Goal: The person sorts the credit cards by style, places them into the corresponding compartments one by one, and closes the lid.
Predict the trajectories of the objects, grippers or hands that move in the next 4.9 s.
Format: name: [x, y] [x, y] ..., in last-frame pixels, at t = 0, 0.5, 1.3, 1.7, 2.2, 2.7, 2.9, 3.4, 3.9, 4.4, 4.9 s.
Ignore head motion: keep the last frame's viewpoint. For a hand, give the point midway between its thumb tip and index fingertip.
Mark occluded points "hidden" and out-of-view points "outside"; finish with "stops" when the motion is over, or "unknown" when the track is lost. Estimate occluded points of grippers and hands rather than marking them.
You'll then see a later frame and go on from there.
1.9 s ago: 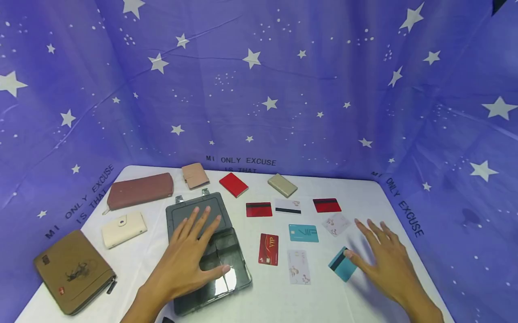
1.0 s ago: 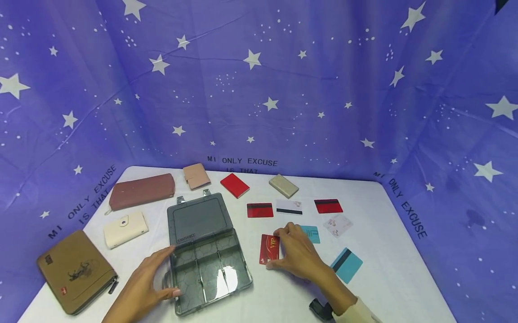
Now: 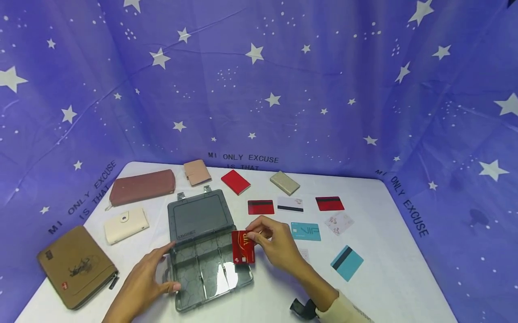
red VIP card: [243, 247] [235, 267] [238, 274] stops
teal VIP card: [305, 231] [305, 231] [305, 231] [302, 231] [299, 234] [256, 238] [233, 249] [209, 269] [213, 279] stops
white floral card: [303, 255] [303, 255] [303, 255] [303, 255] [303, 255] [303, 255] [303, 255] [303, 255] [303, 255] [302, 262] [302, 266]
right hand: [259, 235] [245, 251] [285, 237] [312, 235] [309, 229] [267, 226] [247, 238] [220, 258] [224, 267] [275, 252] [313, 265]

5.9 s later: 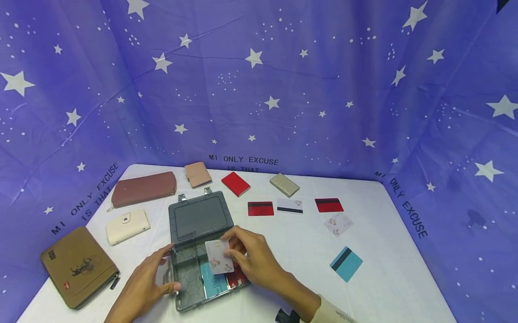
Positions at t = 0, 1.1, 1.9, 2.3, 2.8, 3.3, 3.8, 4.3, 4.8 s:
white floral card: [219, 256] [190, 286] stops
red card with black stripe: hidden hidden [257, 211] [247, 215] [234, 254] [235, 268] stops
white card with black stripe: [290, 206] [290, 206] [290, 206] [290, 206] [290, 206] [290, 206] [283, 205] [279, 230] [223, 252]
right hand: [234, 247] [207, 260] [268, 210] [260, 207] [247, 247] [245, 253] [288, 203] [284, 219] [234, 239]

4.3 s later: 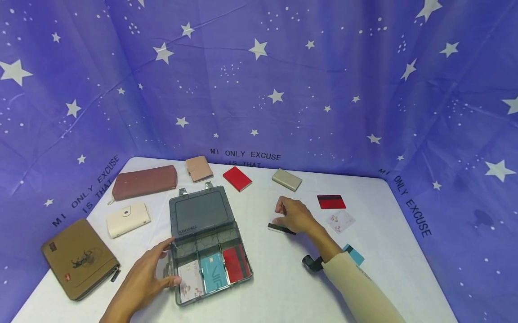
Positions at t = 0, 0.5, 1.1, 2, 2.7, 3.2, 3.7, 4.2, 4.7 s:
white card with black stripe: [281, 227] [224, 249] [191, 278] stops
red card with black stripe: [331, 202] [331, 202] [331, 202] [331, 202] [313, 212] [246, 237] [237, 263] stops
right hand: [286, 216] [235, 235] [198, 266] [297, 208] [319, 206] [258, 227] [247, 255] [283, 239] [347, 223]

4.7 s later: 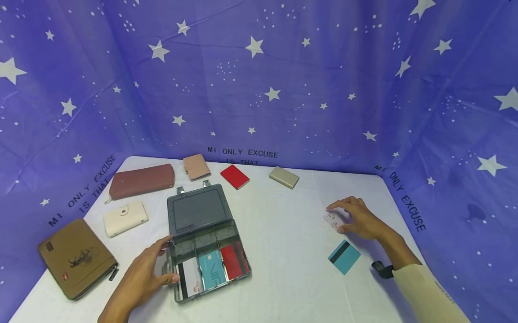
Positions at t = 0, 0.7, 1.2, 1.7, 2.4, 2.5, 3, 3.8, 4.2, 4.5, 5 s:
white floral card: [336, 219] [292, 237] [214, 257] [185, 267] [188, 278] stops
teal card with black stripe: [344, 257] [344, 257] [344, 257] [344, 257] [344, 257] [344, 257] [344, 257] [330, 271] [268, 270] [225, 252] [208, 270]
right hand: [344, 219] [298, 226] [229, 245] [199, 256] [226, 268] [245, 267] [328, 264] [337, 269] [278, 256] [240, 242] [220, 254]

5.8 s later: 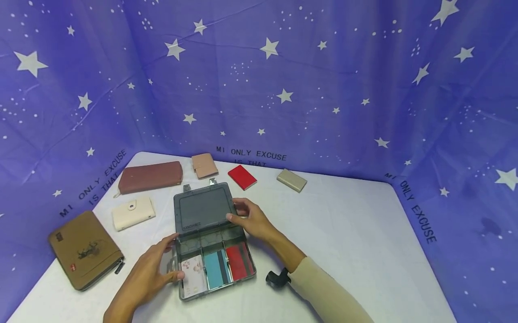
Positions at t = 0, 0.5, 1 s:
gray plastic compartment box with hinged lid: [212, 240] [211, 238] [214, 258]
left hand: [192, 254] [188, 248] [179, 235]
right hand: [242, 208] [255, 199] [254, 236]

